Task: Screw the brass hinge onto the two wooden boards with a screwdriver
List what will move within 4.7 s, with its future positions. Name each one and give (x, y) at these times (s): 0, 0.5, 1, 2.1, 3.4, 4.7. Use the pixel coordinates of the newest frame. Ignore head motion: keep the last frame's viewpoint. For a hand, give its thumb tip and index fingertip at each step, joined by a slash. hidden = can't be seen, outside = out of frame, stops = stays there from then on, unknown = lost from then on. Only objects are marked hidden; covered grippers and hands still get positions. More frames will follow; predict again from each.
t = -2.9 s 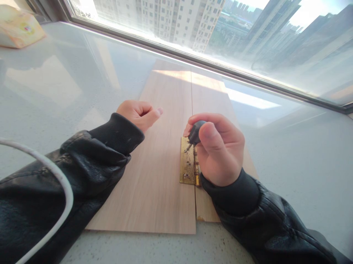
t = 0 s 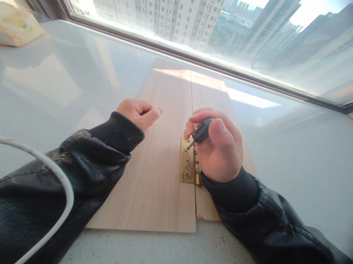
right hand: (214, 121)/(193, 122) (226, 112)/(194, 119) (211, 128)/(192, 126) (207, 123)/(208, 117) (232, 111)/(194, 124) (240, 114)/(198, 134)

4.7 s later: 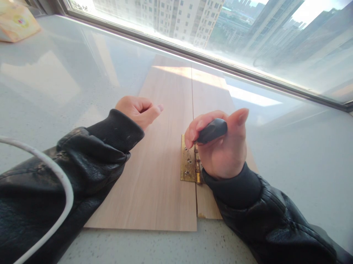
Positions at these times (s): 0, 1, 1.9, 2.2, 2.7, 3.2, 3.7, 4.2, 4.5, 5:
black-handled screwdriver: (208, 133) (210, 127) (236, 120) (204, 138) (211, 135) (228, 129) (237, 146) (271, 152) (241, 172) (231, 182)
small metal screw: (186, 149) (186, 149) (186, 149) (188, 146) (190, 142) (209, 131) (212, 128) stops
left hand: (161, 107)/(148, 123) (160, 107)/(148, 122) (161, 107)/(149, 123) (160, 107)/(149, 123) (160, 107)/(149, 122) (163, 106)/(149, 122) (164, 107)/(149, 122) (167, 110)/(144, 121) (167, 111)/(144, 121) (170, 114)/(151, 126)
right hand: (245, 109)/(200, 131) (240, 109)/(195, 116) (305, 72)/(221, 122) (184, 145)/(203, 149) (197, 138)/(197, 140) (215, 128)/(215, 128) (224, 144)/(227, 145) (266, 154)/(264, 140) (236, 179)/(252, 155) (222, 188)/(240, 165)

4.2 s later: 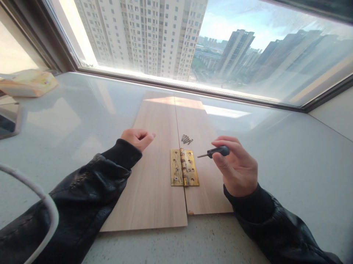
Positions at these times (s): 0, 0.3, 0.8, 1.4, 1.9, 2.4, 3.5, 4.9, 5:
black-handled screwdriver: (216, 153) (199, 167) (193, 173) hidden hidden (187, 166) (179, 165) (183, 166) (182, 164)
left hand: (155, 134)/(139, 143) (155, 134)/(139, 143) (157, 137)/(144, 146) (200, 182)/(216, 177) (194, 177)/(200, 171) (191, 177)/(200, 168) (189, 176)/(185, 163) (187, 175)/(193, 166) (191, 176)/(188, 163)
right hand: (213, 154)/(212, 146) (199, 172)/(200, 155) (192, 180)/(192, 161) (191, 178)/(190, 171) (200, 167)/(200, 166) (200, 166)/(200, 166) (199, 166)/(200, 167) (198, 169)/(199, 170) (198, 167)/(199, 170)

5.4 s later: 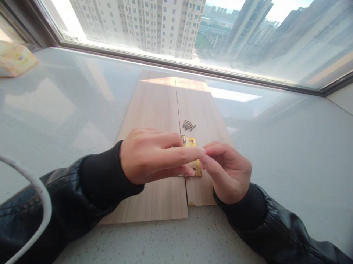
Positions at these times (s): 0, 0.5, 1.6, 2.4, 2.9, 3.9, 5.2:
black-handled screwdriver: (179, 154) (174, 155) (180, 164) (181, 168) (181, 166) (176, 166) hidden
left hand: (191, 172)/(206, 155) (194, 167)/(177, 154) (185, 167)/(217, 169) (192, 180)/(195, 162) (192, 177)/(202, 158) (191, 180)/(196, 156) (183, 166)/(207, 157)

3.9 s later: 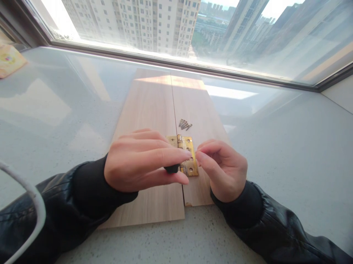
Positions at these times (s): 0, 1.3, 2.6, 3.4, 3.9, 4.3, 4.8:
black-handled screwdriver: (172, 168) hidden (146, 134) (149, 138) (151, 143) (168, 158) (148, 134)
left hand: (188, 181)/(193, 157) (180, 168)/(203, 158) (161, 121)/(142, 139) (159, 127)/(147, 140) (169, 144)/(152, 145) (178, 164)/(181, 162) (161, 122)/(142, 141)
right hand: (197, 154)/(198, 157) (195, 155)/(195, 159) (177, 161)/(177, 161) (176, 161)/(173, 160) (175, 160)/(178, 160) (176, 161)/(178, 160) (177, 159)/(174, 158)

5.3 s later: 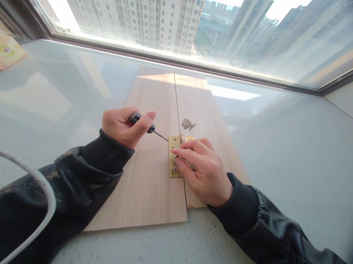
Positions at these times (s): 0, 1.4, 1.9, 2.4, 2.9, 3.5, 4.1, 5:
black-handled screwdriver: (146, 125) (146, 125) (146, 126) (145, 126) (147, 126) (159, 154) (168, 156) (178, 160)
small metal screw: (176, 156) (194, 129) stops
left hand: (154, 113)/(138, 133) (157, 116)/(139, 134) (157, 117)/(140, 134) (157, 116)/(138, 134) (157, 117)/(139, 134) (174, 163)/(165, 158) (180, 170)/(176, 158) (188, 176)/(188, 160)
right hand: (178, 160)/(172, 152) (199, 130)/(197, 128) (204, 123)/(198, 132) (177, 170)/(181, 164) (172, 172)/(177, 172) (206, 169)/(213, 178) (203, 168)/(209, 178) (203, 170)/(208, 180)

